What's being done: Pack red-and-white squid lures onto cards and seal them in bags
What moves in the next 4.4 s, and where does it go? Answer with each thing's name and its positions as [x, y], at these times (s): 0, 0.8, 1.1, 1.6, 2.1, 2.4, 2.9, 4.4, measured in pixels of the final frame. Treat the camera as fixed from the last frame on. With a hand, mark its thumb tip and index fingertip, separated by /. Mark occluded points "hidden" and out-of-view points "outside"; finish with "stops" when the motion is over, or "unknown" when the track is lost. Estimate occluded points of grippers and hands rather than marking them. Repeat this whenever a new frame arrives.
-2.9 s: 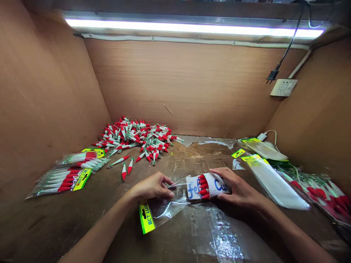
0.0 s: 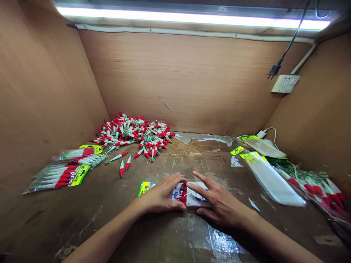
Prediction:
white folded card with blue lettering: [192, 195] [192, 191] [201, 198] [181, 142] [174, 159] [177, 162] [206, 159] [213, 156]
clear bag with yellow header: [156, 191] [157, 189] [155, 198] [184, 168] [176, 199] [178, 197] [176, 195] [184, 170]
bunch of red-and-white squid lures: [183, 194] [181, 192] [182, 186] [186, 172] [175, 192] [177, 193] [175, 189] [183, 166]
left hand: [185, 211]/[189, 181] [192, 217]/[194, 176] [201, 229]/[203, 183] [199, 160]/[191, 145] [169, 155]/[181, 141] [166, 155]/[185, 153] [158, 145]/[177, 144] [183, 161]/[181, 162]
right hand: [201, 212]/[190, 189] [199, 210]/[194, 192] [201, 221]/[195, 184] [221, 182]/[227, 158] [212, 178]/[213, 157] [179, 152]/[178, 140] [205, 142]/[209, 138] [186, 160]/[188, 162]

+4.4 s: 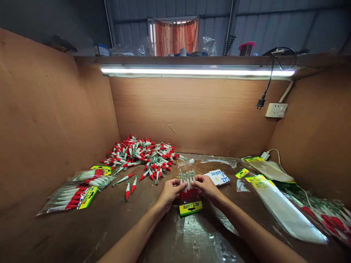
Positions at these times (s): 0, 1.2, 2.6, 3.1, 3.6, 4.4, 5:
clear bag with yellow header: [189, 194] [192, 203] [191, 220] [196, 203] [202, 216] [198, 233] [196, 233]
bunch of red-and-white squid lures: [189, 188] [192, 196] [192, 215] [195, 198] [202, 210] [198, 225] [196, 226]
left hand: [188, 183]/[186, 184] [193, 188]/[194, 184] [193, 186]/[196, 187] [186, 177]/[189, 177] [195, 182]/[198, 182] [197, 198]/[197, 201] [198, 217]/[202, 203]
right hand: [191, 183]/[193, 184] [194, 175]/[195, 179] [193, 177]/[193, 181] unknown

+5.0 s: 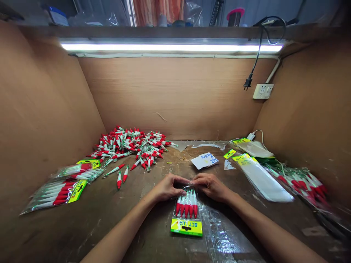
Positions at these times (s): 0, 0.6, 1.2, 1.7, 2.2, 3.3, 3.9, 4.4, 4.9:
white folded card with blue lettering: [205, 161] [205, 161] [204, 162] [203, 161] [173, 187] [178, 176] [183, 182] [182, 191] [171, 195]
clear bag with yellow header: [187, 210] [185, 212] [120, 167] [88, 167] stops
bunch of red-and-white squid lures: [187, 204] [185, 206] [118, 166] [88, 168] stops
red-and-white squid lure: [126, 174] [126, 174] [126, 174] [126, 174] [126, 174] [200, 164] [195, 177] hidden hidden
left hand: [188, 196]/[191, 184] [181, 194]/[185, 179] [113, 164]/[107, 161] [162, 174]/[161, 157] [179, 192]/[172, 170] [172, 190]/[176, 167] [173, 195]/[184, 171] [179, 207]/[180, 177] [177, 203]/[180, 185]
right hand: [195, 187]/[190, 187] [206, 199]/[198, 201] [206, 175]/[202, 160] [205, 165]/[198, 162] [158, 164]/[153, 155] [201, 166]/[202, 163] [196, 181]/[193, 180] [170, 170]/[164, 172] [121, 178]/[119, 178]

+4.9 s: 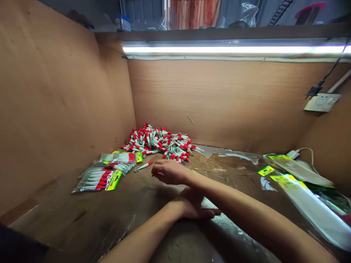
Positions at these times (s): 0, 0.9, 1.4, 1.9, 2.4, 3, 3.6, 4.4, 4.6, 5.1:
white folded card with blue lettering: [209, 205] [212, 191] [212, 201] [215, 199] [217, 196] [215, 196] [220, 197] [218, 198] [219, 198] [219, 193]
red-and-white squid lure: [153, 173] [225, 195] hidden hidden hidden hidden hidden hidden hidden hidden
red-and-white squid lure: [144, 167] [144, 167] [144, 167] [153, 157] [231, 180] [225, 196] hidden hidden hidden hidden
red-and-white squid lure: hidden hidden hidden hidden hidden hidden [180, 134] [196, 133] [216, 142] [233, 181]
left hand: [217, 215]/[216, 195] [213, 209]/[213, 176] [219, 214]/[216, 188] unknown
right hand: [159, 175]/[157, 175] [224, 197]/[222, 202] [170, 170]/[166, 171] [153, 160]/[153, 165] [237, 186]/[232, 184] [225, 195]/[222, 198] [185, 135]/[184, 135] [198, 134]/[197, 131] [214, 140]/[211, 136] [237, 182]/[237, 179]

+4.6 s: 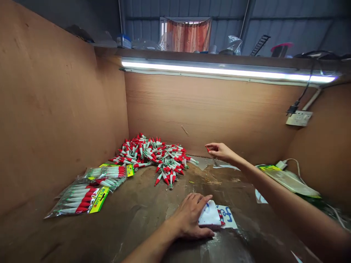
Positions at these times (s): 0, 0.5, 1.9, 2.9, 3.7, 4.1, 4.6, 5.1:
white folded card with blue lettering: [217, 216] [216, 211] [219, 216] [223, 213] [225, 216] [225, 217] [219, 217] [228, 221]
red-and-white squid lure: [212, 155] [230, 196] hidden hidden hidden hidden hidden hidden
red-and-white squid lure: hidden hidden [190, 160] [228, 203] hidden hidden hidden hidden
clear bag with yellow header: hidden hidden hidden hidden [310, 214] [301, 208] [202, 239] [188, 201]
left hand: [213, 241]/[213, 197] [209, 225]/[211, 192] [216, 238]/[214, 194] [213, 226]/[214, 192] [217, 226]/[218, 205] [215, 215]/[215, 196] [210, 200]/[208, 205] [192, 183]/[193, 188]
right hand: [209, 153]/[206, 148] [234, 197]/[233, 194] [194, 162]/[193, 163] [233, 205]/[232, 204] [276, 197]/[278, 197] [275, 188]/[274, 190] [223, 223]/[213, 206] [236, 244]/[211, 215]

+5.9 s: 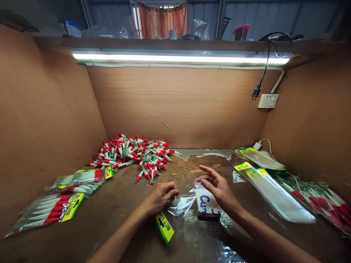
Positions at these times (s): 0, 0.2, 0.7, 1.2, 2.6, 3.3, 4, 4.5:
white folded card with blue lettering: [207, 200] [202, 196] [203, 186] [201, 186] [193, 207] [199, 205] [195, 204] [186, 205]
clear bag with yellow header: [173, 216] [171, 204] [165, 204] [164, 207] [163, 211] [158, 209] [159, 208] [159, 205]
left hand: [179, 190]/[176, 197] [173, 184]/[174, 193] [170, 184]/[172, 189] [171, 191]/[167, 202] [178, 198]/[180, 190] [186, 203]/[185, 208] [192, 218]/[190, 193] [192, 222]/[193, 190]
right hand: [203, 179]/[202, 167] [198, 195]/[204, 172] [213, 197]/[206, 172] [216, 198]/[205, 171] [211, 221]/[194, 189] [209, 224]/[194, 186] [206, 225]/[196, 207] [180, 217]/[175, 183]

